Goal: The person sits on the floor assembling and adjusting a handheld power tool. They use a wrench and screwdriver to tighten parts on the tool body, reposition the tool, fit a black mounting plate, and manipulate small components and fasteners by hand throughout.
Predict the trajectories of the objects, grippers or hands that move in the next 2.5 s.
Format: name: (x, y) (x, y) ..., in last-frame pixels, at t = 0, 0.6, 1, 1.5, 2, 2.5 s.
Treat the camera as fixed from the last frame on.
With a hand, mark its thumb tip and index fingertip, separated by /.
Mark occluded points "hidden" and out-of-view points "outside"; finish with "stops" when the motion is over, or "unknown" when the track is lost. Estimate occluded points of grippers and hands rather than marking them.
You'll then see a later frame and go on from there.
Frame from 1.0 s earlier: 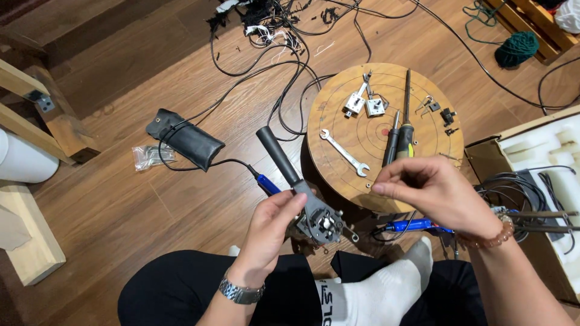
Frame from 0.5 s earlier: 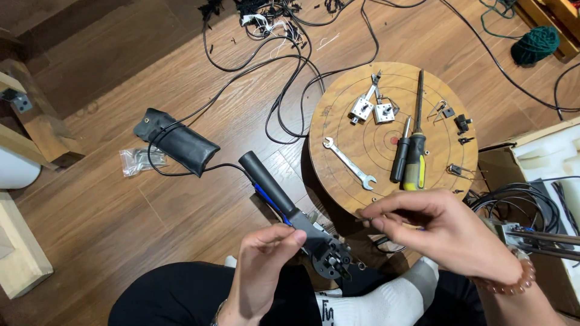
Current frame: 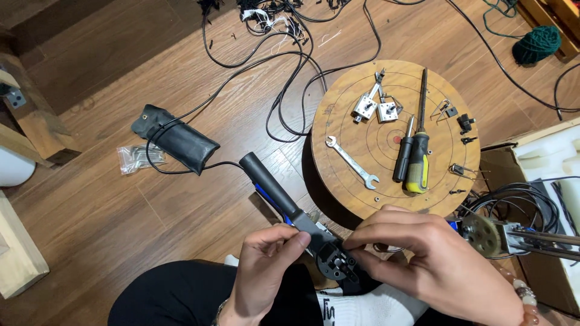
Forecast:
power tool with black handle: (310, 232) (307, 241) (305, 249) (311, 263) (308, 267) (303, 267)
small black mounting piece: (343, 248) (332, 252) (354, 249) (351, 264) (342, 279) hidden
left hand: (305, 237)/(307, 241) (305, 252)/(314, 240) (334, 277)/(340, 257) (334, 278)/(336, 249) (333, 284)/(336, 256) (337, 273)/(337, 264)
right hand: (353, 261)/(341, 250) (341, 266)/(332, 253) (389, 247)/(369, 225) (367, 270)/(364, 256) (356, 288)/(354, 278) (353, 314)/(328, 277)

